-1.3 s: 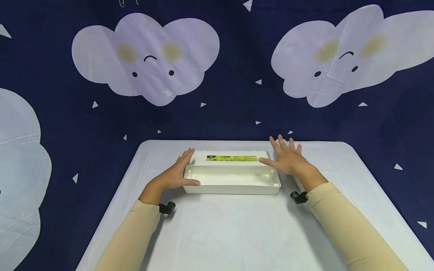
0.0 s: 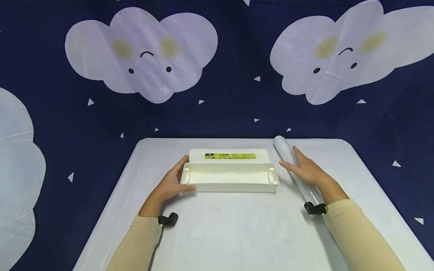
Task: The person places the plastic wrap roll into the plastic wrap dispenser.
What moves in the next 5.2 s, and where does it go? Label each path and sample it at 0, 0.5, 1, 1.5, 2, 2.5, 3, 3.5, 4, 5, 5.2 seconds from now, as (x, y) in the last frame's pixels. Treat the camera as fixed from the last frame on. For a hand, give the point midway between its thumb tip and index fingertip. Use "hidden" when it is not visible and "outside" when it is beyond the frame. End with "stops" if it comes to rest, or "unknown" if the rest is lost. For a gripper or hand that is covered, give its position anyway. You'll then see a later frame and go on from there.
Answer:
right hand: (289, 153) (294, 160) (296, 163) (297, 167) stops

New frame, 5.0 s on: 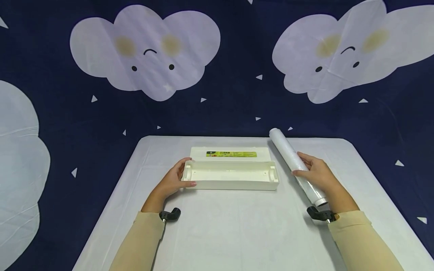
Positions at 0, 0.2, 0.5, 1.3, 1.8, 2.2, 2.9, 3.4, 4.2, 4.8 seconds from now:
plastic wrap roll: (296, 165) (295, 164) (293, 163) (288, 159) (282, 157) (277, 155) (268, 153) (262, 154) (256, 154) (251, 157)
right hand: (296, 163) (295, 162) (294, 160) (287, 156) (281, 154) (276, 152) (267, 151) (262, 152) (256, 154) (251, 157)

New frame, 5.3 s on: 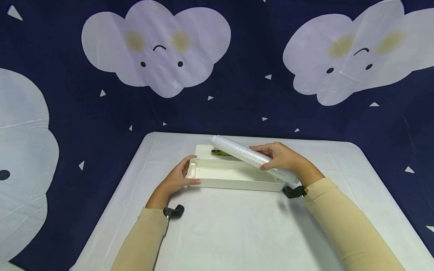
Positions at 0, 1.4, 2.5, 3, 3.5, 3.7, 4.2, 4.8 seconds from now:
plastic wrap roll: (254, 159) (245, 163) (242, 165) (241, 165) (240, 167) (239, 168) (237, 170) (235, 171)
right hand: (255, 159) (249, 164) (246, 166) (245, 167) (243, 168) (243, 169) (240, 170) (238, 173)

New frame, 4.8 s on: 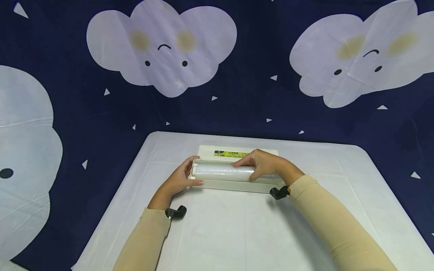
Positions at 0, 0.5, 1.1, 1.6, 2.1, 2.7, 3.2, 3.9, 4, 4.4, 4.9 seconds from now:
right hand: (242, 174) (241, 175) (242, 175) (242, 175) (241, 175) (243, 176) (245, 171) (257, 163) (257, 163) (263, 163) (273, 167)

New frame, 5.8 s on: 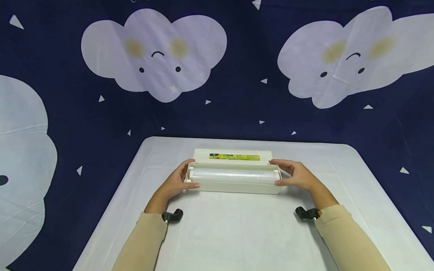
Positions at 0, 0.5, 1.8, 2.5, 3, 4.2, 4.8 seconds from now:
left hand: (197, 173) (197, 173) (197, 173) (194, 166) (191, 158) (198, 153) (202, 155)

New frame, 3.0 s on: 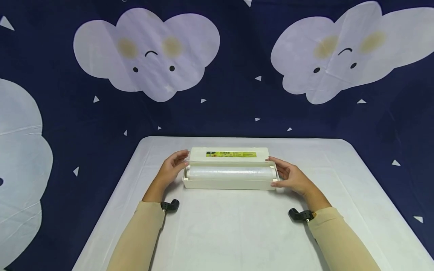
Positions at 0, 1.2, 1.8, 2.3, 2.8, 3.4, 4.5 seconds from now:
white dispenser lid with green label: (231, 154) (231, 154) (231, 154) (231, 153) (229, 153) (229, 152) (224, 147)
left hand: (188, 157) (195, 152) (198, 154) (199, 155) (199, 155) (198, 154) (192, 149)

